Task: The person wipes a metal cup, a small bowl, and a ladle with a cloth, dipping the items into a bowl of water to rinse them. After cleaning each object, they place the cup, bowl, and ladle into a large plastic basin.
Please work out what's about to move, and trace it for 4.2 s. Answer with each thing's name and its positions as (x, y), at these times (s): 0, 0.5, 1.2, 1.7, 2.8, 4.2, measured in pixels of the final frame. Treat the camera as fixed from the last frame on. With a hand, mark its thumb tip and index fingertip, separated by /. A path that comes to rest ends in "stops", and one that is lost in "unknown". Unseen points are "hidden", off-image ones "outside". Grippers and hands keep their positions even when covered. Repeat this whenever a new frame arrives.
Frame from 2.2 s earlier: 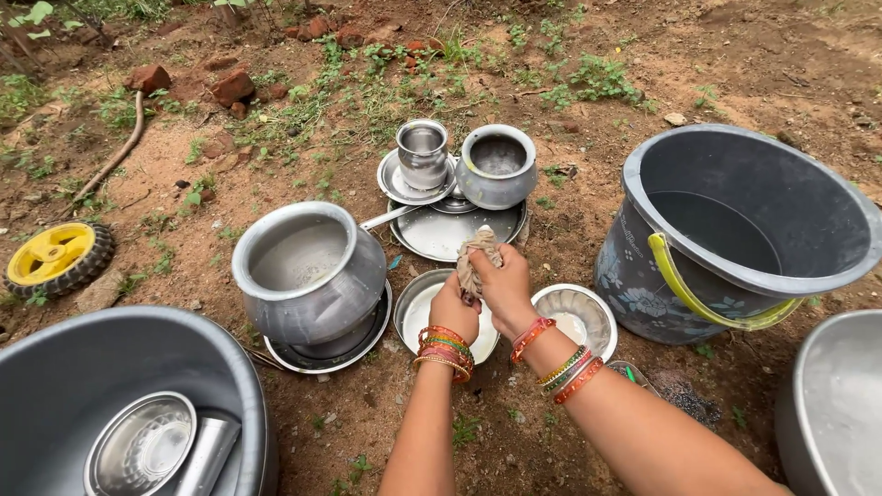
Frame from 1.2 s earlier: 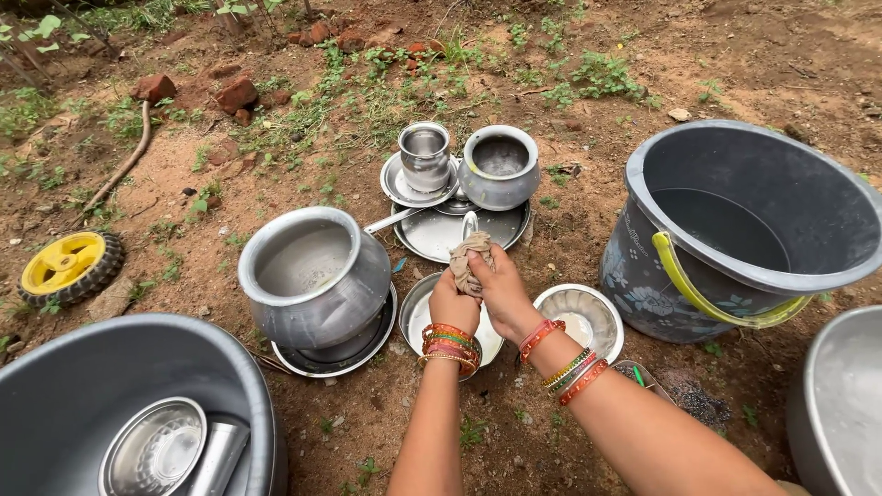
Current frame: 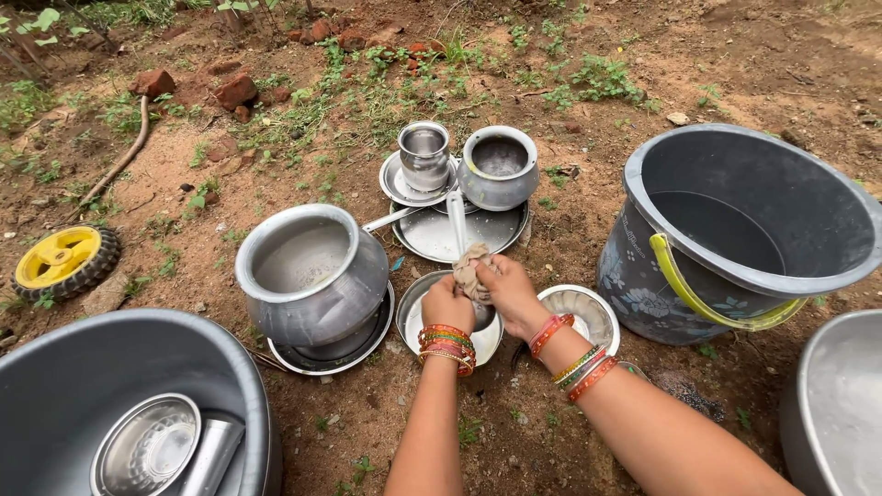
steel ladle: (462, 251) (455, 253) (449, 249) (451, 313) (485, 297) (483, 271)
beige cloth: (471, 271) (475, 279) (478, 272) (495, 272) (520, 255) (500, 259)
left hand: (458, 287)/(463, 280) (464, 267)/(458, 281) (460, 284)/(436, 251) (487, 307)/(473, 300) (491, 293)/(493, 284) (486, 294)/(491, 281)
right hand: (475, 262)/(467, 263) (474, 290)/(477, 274) (467, 286)/(477, 273) (513, 277)/(504, 259) (516, 265)/(521, 248) (513, 253)/(501, 237)

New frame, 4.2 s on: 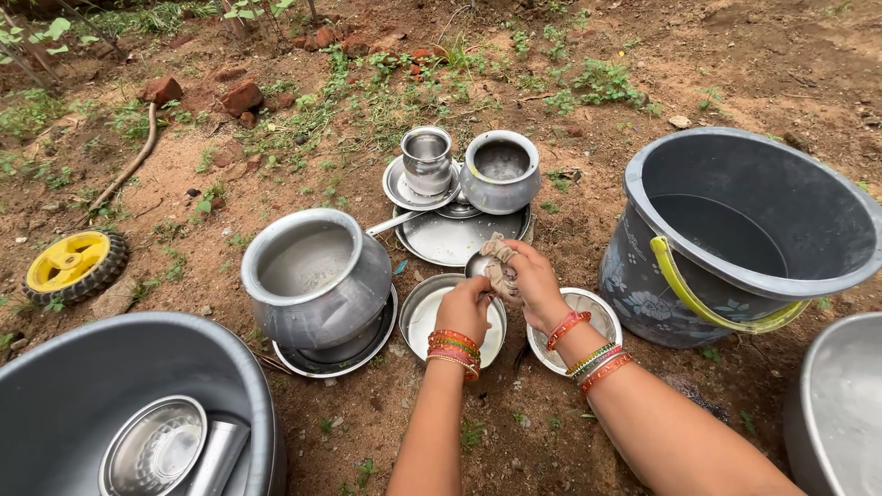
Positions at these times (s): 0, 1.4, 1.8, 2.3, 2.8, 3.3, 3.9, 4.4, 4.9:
steel ladle: (481, 276) (496, 284) (496, 310) (470, 266) (497, 302) (490, 317) (442, 266) (431, 268) (455, 257)
beige cloth: (498, 265) (500, 250) (489, 246) (473, 249) (504, 264) (470, 248) (460, 283) (459, 316) (479, 319)
left hand: (484, 298)/(489, 286) (509, 295)/(510, 262) (504, 290)/(507, 270) (475, 269)/(476, 251) (482, 268)/(480, 272) (473, 269)/(478, 273) (450, 270)/(430, 255) (423, 248)/(405, 240) (465, 252)/(447, 246)
right hand: (511, 258)/(499, 242) (501, 232)/(492, 238) (480, 245)/(494, 248) (479, 249)/(477, 232) (501, 237)/(490, 246) (477, 235)/(476, 248) (467, 258)/(448, 267) (453, 296)/(443, 305) (469, 271)/(460, 292)

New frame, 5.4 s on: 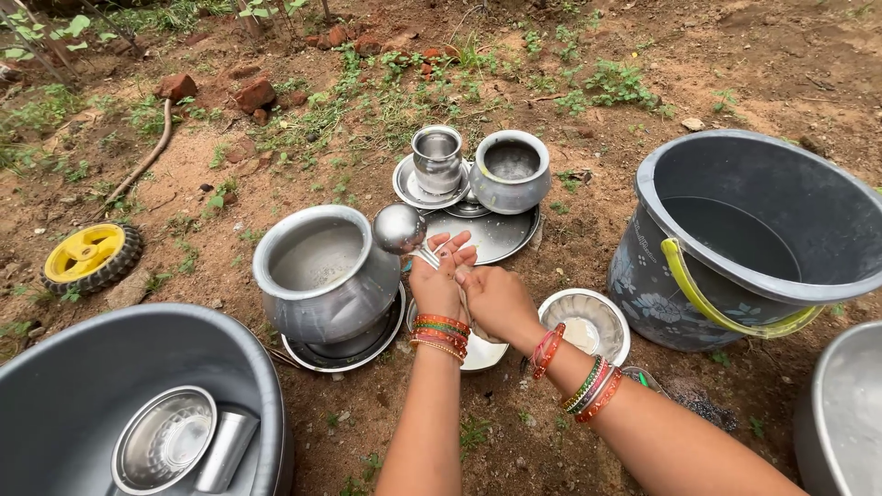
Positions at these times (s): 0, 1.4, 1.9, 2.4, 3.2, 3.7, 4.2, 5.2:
steel ladle: (427, 256) (418, 270) (428, 260) (451, 266) (457, 269) (492, 254) (487, 290) (460, 272)
beige cloth: (469, 306) (462, 328) (476, 326) (484, 318) (490, 323) (524, 240) (508, 283) (477, 283)
left hand: (447, 247)/(445, 237) (406, 248)/(424, 249) (434, 256)/(449, 256) (456, 261)/(471, 265) (458, 273)/(450, 256) (487, 270)/(489, 251) (496, 300)/(496, 280) (455, 278)/(454, 266)
right hand: (458, 275)/(471, 294) (442, 298)/(439, 307) (457, 294)/(450, 298) (467, 285)/(464, 290) (470, 278)/(474, 305) (495, 248)/(513, 238) (509, 229)/(499, 245) (485, 257)/(457, 284)

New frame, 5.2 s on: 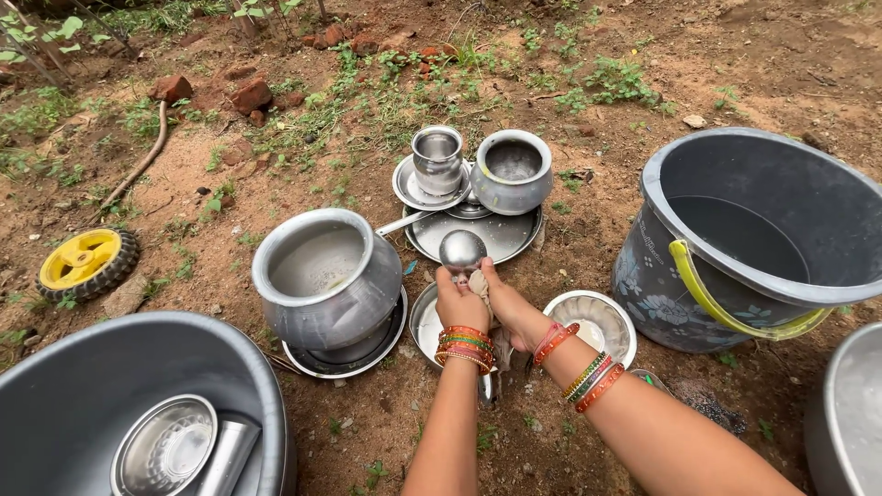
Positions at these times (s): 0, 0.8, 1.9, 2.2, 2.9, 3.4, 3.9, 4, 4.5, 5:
steel ladle: (463, 276) (465, 292) (462, 294) (472, 289) (474, 286) (453, 275) (431, 273) (442, 271) (444, 276) (451, 272)
beige cloth: (481, 287) (466, 271) (484, 283) (490, 263) (486, 271) (481, 271) (477, 304) (477, 296) (481, 303) (488, 295)
left hand: (458, 282)/(457, 270) (471, 288)/(470, 287) (471, 283)/(470, 294) (479, 280)/(475, 290) (464, 281)/(459, 274) (462, 263)/(482, 265) (410, 246)/(431, 237) (428, 246)/(458, 238) (426, 251)/(457, 243) (427, 242)/(453, 244)
right hand: (488, 260)/(460, 288) (487, 288)/(467, 272) (495, 285)/(473, 271) (509, 274)/(497, 255) (495, 270)/(494, 251) (492, 264)/(475, 267) (462, 317)/(459, 308) (461, 307)/(455, 299) (468, 327)/(467, 310) (480, 318)/(479, 302)

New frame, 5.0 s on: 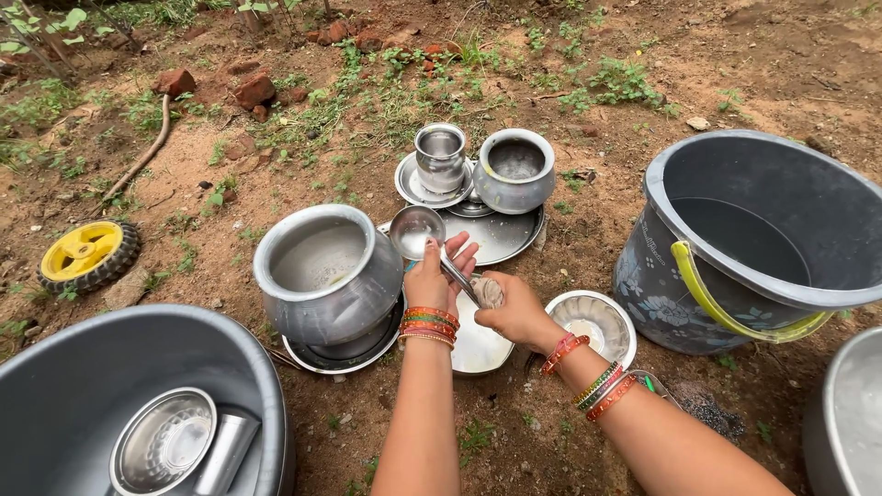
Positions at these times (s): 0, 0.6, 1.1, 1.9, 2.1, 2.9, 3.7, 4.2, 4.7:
steel ladle: (451, 269) (438, 263) (429, 250) (421, 247) (425, 251) (436, 217) (508, 256) (503, 249) (503, 261)
beige cloth: (487, 292) (481, 292) (482, 289) (488, 261) (512, 247) (487, 251) (516, 277) (509, 252) (510, 293)
left hand: (427, 238)/(453, 241) (432, 244)/(441, 244) (443, 255)/(450, 253) (471, 264)/(471, 261) (495, 275)/(492, 263) (460, 247)/(476, 248) (504, 308)/(503, 281) (486, 278)/(488, 298) (492, 296)/(507, 295)
right hand: (478, 315)/(478, 299) (472, 317)/(476, 302) (474, 312)/(476, 292) (482, 264)/(483, 252) (498, 249)/(497, 235) (478, 271)/(480, 227) (507, 235)/(500, 243) (492, 249)/(487, 255) (511, 243)/(506, 253)

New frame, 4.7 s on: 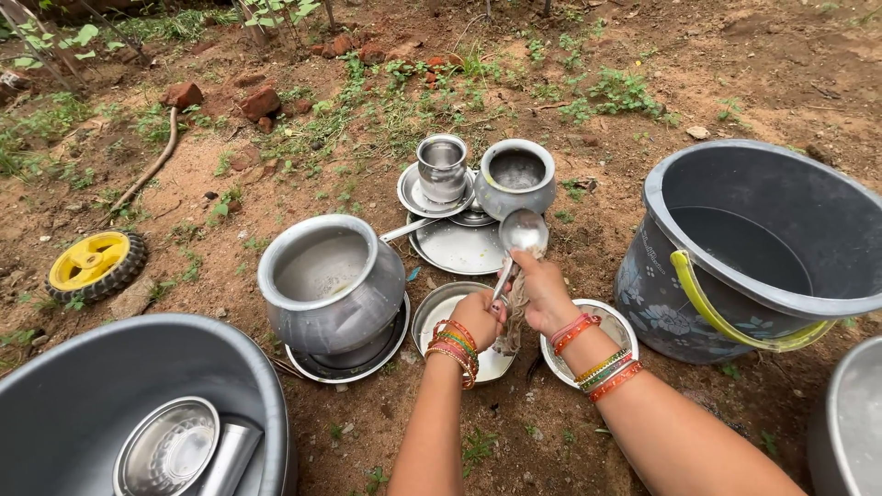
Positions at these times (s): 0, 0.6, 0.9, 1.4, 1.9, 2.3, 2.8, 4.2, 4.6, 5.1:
steel ladle: (507, 269) (502, 280) (476, 281) (486, 295) (473, 275) (457, 295) (464, 296) (454, 292) (480, 285) (479, 286)
beige cloth: (514, 300) (508, 269) (517, 263) (524, 239) (493, 270) (462, 270) (484, 265) (485, 284) (487, 274) (485, 273)
left hand: (496, 304)/(511, 302) (491, 292)/(490, 299) (477, 287)/(474, 295) (491, 298)/(500, 304) (474, 283)/(476, 288) (462, 292)/(461, 303) (479, 292)/(474, 305) (454, 295)/(458, 294) (484, 292)/(482, 295) (483, 291)/(480, 301)
right hand: (514, 250)/(510, 260) (497, 271)/(493, 285) (500, 263)/(515, 273) (553, 198)/(529, 206) (484, 274)/(491, 262) (479, 301)/(468, 283) (488, 307)/(476, 275) (508, 308)/(493, 297) (504, 304)/(489, 281) (490, 305)/(483, 282)

